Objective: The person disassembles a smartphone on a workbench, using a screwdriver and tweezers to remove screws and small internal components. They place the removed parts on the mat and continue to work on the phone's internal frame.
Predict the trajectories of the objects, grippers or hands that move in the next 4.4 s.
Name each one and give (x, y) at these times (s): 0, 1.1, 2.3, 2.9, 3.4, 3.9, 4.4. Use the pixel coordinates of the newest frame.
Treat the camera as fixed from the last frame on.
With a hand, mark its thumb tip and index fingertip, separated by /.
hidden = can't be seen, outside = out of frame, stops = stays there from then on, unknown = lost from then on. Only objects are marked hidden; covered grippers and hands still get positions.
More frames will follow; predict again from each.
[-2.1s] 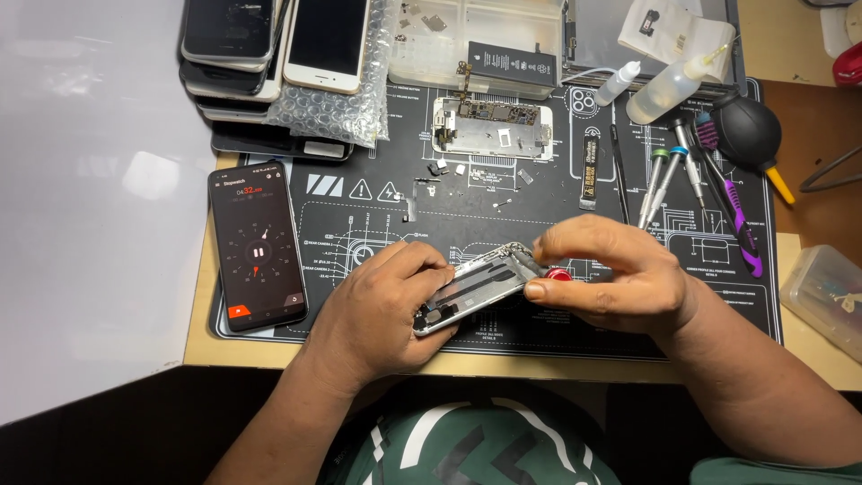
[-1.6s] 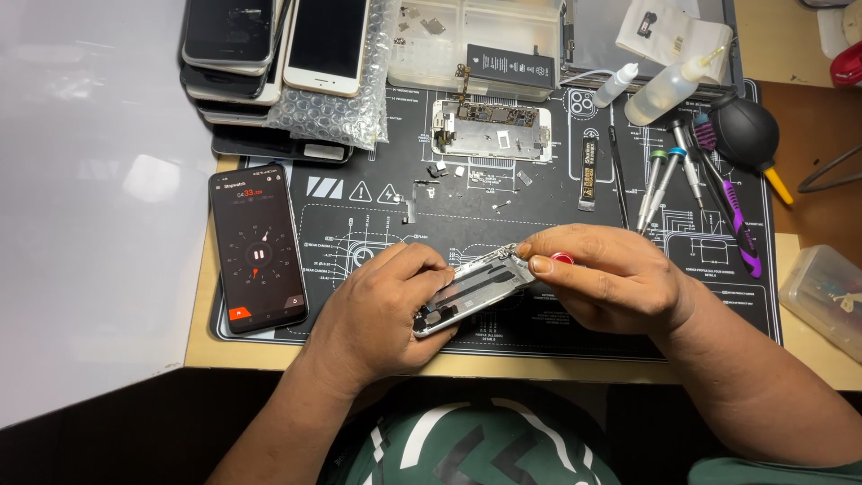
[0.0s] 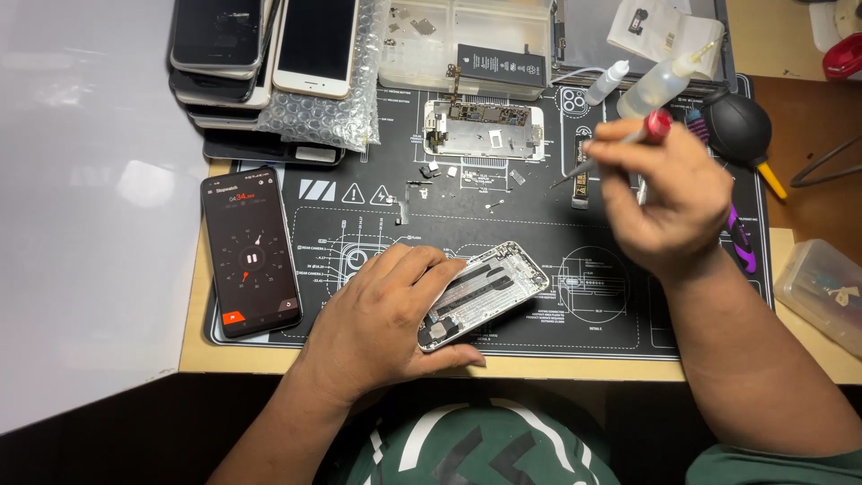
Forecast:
silver phone rear housing: (478, 295) (475, 287) (475, 287) (478, 292) (472, 283) stops
red-capped precision screwdriver: (609, 152) (601, 114) (615, 109) (599, 125) (650, 166) (638, 187) hidden
black tweezers: (610, 175) (610, 175) (610, 175) (610, 175) (610, 175) (610, 175) (609, 157)
right hand: (601, 160)/(591, 151) (567, 174)/(596, 75) (573, 170)/(608, 77) (562, 180)/(597, 86) (645, 147)/(621, 130) (612, 163)/(628, 157) (622, 175)/(631, 182)

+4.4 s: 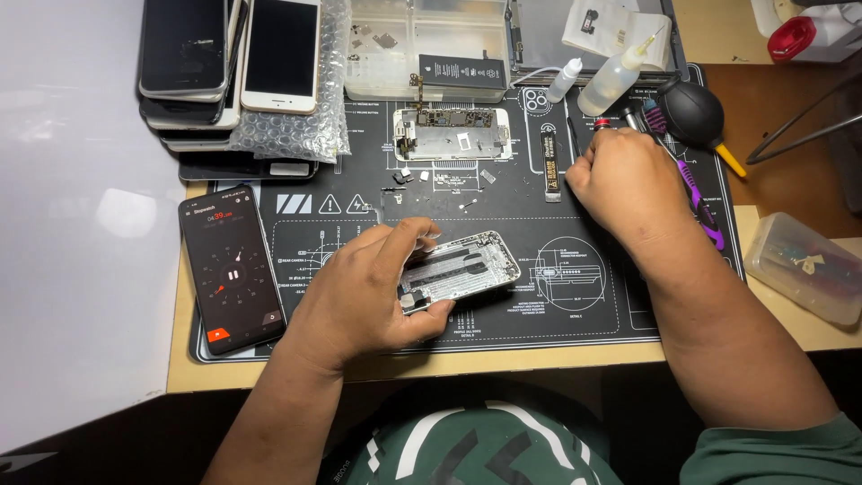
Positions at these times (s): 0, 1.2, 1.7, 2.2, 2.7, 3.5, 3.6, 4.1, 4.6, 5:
black tweezers: (575, 151) (538, 194) (534, 200) (531, 200) (530, 202) (528, 195) (531, 194) (522, 207) (524, 207) (517, 203)
left hand: (445, 309)/(435, 237) (444, 315)/(419, 278) (447, 313)/(420, 277) (446, 313)/(420, 276) (446, 313)/(423, 273) stops
right hand: (590, 167)/(600, 174) (522, 219)/(515, 206) (516, 223)/(511, 213) (516, 225)/(511, 212) (515, 224)/(509, 214) (514, 213)/(509, 209) (515, 214)/(510, 205) (508, 228)/(503, 214) stops

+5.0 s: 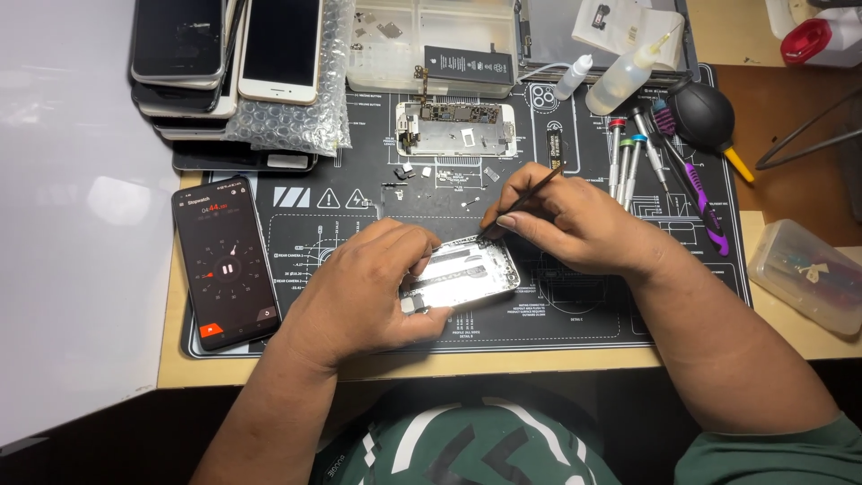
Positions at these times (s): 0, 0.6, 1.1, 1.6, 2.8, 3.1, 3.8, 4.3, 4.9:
silver phone rear housing: (453, 278) (453, 275) (455, 275) (457, 274) (458, 274) (463, 273) (468, 265) (469, 270) (478, 265)
red-capped precision screwdriver: (616, 158) (616, 158) (616, 158) (616, 158) (616, 158) (616, 158) (616, 158) (635, 147) (573, 273)
black tweezers: (523, 201) (548, 182) (574, 162) (587, 154) (648, 127) (604, 145) (601, 166) stops
small black flex cable: hidden (480, 231) (506, 205) stops
left hand: (447, 311)/(426, 269) (444, 312)/(423, 272) (442, 310)/(426, 271) (442, 308)/(430, 262) (455, 309)/(435, 257) (463, 304)/(441, 261) (466, 301)/(433, 223) (468, 305)/(435, 228) (495, 295)/(451, 229)
right hand: (509, 220)/(503, 214) (527, 203)/(524, 191) (548, 182)/(544, 173) (564, 172)/(567, 155) (648, 172)/(647, 162) (605, 170)/(603, 154) (610, 148)/(627, 161) (639, 130)/(638, 136) (577, 287)/(588, 280)

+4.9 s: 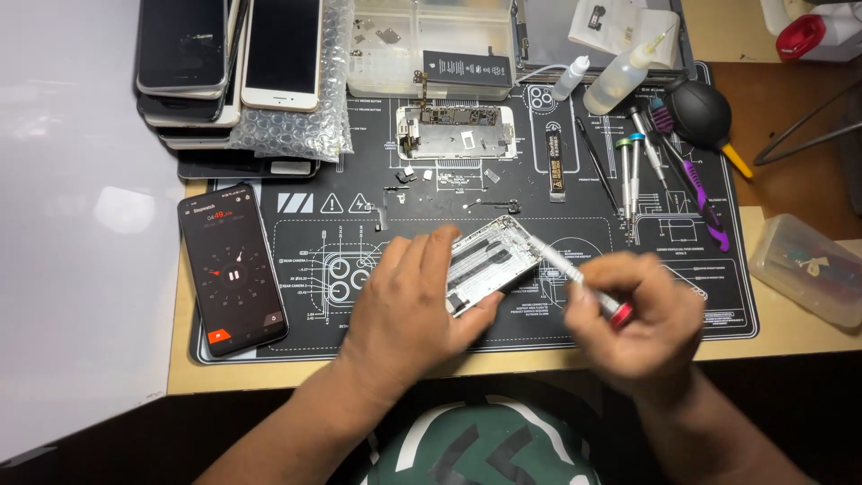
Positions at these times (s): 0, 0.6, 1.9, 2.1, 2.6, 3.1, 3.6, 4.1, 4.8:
silver phone rear housing: (480, 267) (484, 262) (482, 261) (481, 260) (480, 261) (481, 262) (482, 262) (479, 275) (474, 286)
red-capped precision screwdriver: (572, 273) (514, 286) (514, 282) (508, 281) (516, 281) (512, 282) (508, 283) (523, 267) (499, 254)
left hand: (497, 296)/(452, 232) (495, 289)/(451, 243) (484, 292)/(451, 242) (484, 293)/(451, 242) (485, 293)/(451, 245) (485, 292)/(453, 243) (489, 288)/(453, 245) (491, 309)/(458, 251) (434, 242)/(440, 222)
right hand: (578, 287)/(589, 279) (513, 299)/(508, 274) (499, 283)/(512, 270) (498, 277)/(528, 296) (496, 286)/(532, 288) (500, 289)/(528, 288) (507, 284)/(527, 298) (526, 274)/(522, 249) (499, 246)/(487, 228)

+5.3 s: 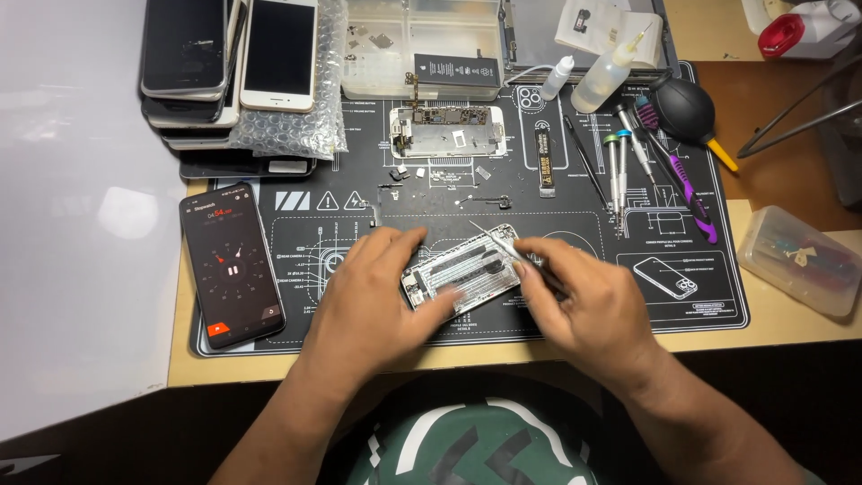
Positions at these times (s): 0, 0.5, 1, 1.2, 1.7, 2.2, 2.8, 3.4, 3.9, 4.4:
red-capped precision screwdriver: (519, 256) (495, 294) (484, 291) (482, 292) (479, 292) (479, 287) (482, 286) (493, 278) (492, 212) (492, 214)
left hand: (452, 292)/(423, 233) (464, 304)/(432, 255) (464, 303)/(433, 257) (464, 302)/(433, 258) (462, 307)/(434, 260) (462, 309)/(433, 261) (466, 309)/(430, 258) (468, 310)/(433, 258) (409, 235)/(416, 215) (415, 240)/(431, 222)
right hand: (523, 268)/(514, 252) (495, 298)/(496, 288) (485, 294)/(485, 289) (483, 292)/(484, 288) (480, 295)/(497, 306) (477, 297)/(509, 306) (485, 298)/(515, 313) (497, 284)/(514, 288) (488, 217)/(498, 212) (486, 220)/(494, 215)

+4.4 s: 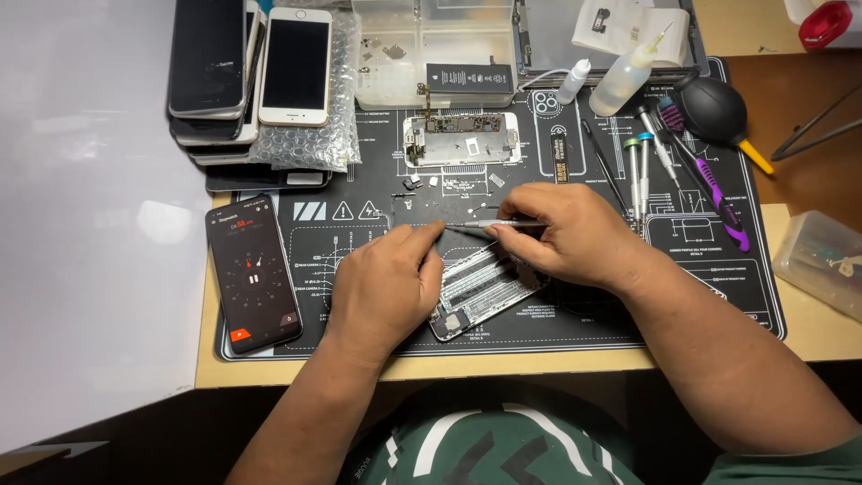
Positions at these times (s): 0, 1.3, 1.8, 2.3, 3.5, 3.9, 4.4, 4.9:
red-capped precision screwdriver: (502, 224) (675, 141) hidden hidden (617, 170) stops
black tweezers: (605, 164) (605, 164) (600, 156) (597, 110) (503, 211) (501, 214) (489, 211) (498, 233)
left hand: (426, 250)/(443, 232) (462, 330)/(457, 243) (459, 320)/(431, 212) (458, 320)/(432, 210) (457, 322)/(435, 214) stops
right hand: (498, 229)/(507, 224) (659, 138)/(665, 144) (614, 168)/(621, 168) (606, 148)/(609, 143) (492, 237)/(488, 228) (490, 237)/(485, 231) (482, 219)/(475, 208) (490, 243)/(482, 231)

